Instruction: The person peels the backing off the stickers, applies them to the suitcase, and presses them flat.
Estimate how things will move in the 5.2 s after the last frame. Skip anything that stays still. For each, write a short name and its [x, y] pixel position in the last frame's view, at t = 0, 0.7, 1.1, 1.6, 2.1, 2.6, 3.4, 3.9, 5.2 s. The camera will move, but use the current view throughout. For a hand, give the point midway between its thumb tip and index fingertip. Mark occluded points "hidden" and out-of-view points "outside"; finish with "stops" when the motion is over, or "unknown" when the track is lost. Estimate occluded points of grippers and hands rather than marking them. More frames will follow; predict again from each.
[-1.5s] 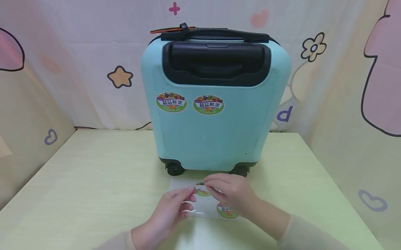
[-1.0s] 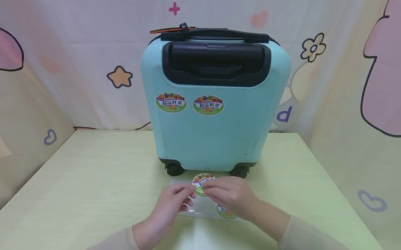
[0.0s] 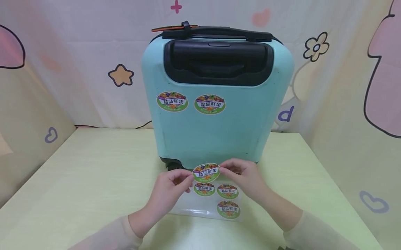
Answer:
oval fruit sticker: [206, 173] [224, 151] [232, 142] [241, 128] [247, 116] [246, 111] stops
left hand: [197, 174] [196, 153] [207, 130] [219, 97] [226, 97] stops
right hand: [220, 167] [238, 152] [246, 142] [254, 130] [260, 119] [258, 114] stops

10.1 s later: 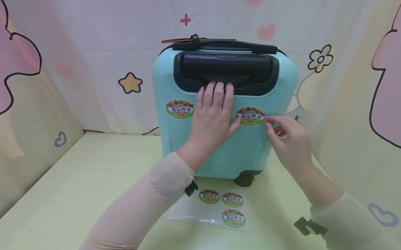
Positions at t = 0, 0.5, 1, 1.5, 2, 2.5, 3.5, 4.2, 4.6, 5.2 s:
right hand: [264, 122] [264, 125] [247, 134] [236, 133] [237, 133] unknown

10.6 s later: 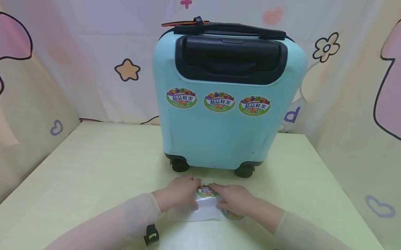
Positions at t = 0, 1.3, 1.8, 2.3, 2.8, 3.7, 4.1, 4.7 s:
oval fruit sticker: [206, 191] [210, 187] [213, 187] [214, 189] [217, 187] [223, 182] [214, 172] [212, 168]
left hand: [200, 191] [203, 187] [205, 185] [202, 181] [198, 181] [198, 177] [211, 175] [212, 171]
right hand: [214, 191] [207, 193] [211, 191] [218, 187] [225, 185] [233, 179] [224, 174] [216, 172]

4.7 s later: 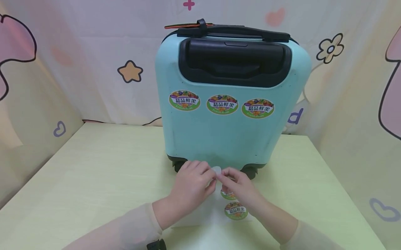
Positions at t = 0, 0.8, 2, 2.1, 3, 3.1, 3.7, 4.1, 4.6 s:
oval fruit sticker: [216, 172] [210, 159] [186, 129] [185, 128] [184, 125] stops
left hand: [215, 173] [201, 155] [168, 118] [169, 117] [173, 113] [173, 113] [172, 112] [171, 121] [178, 126]
right hand: [219, 174] [221, 163] [202, 132] [201, 131] stops

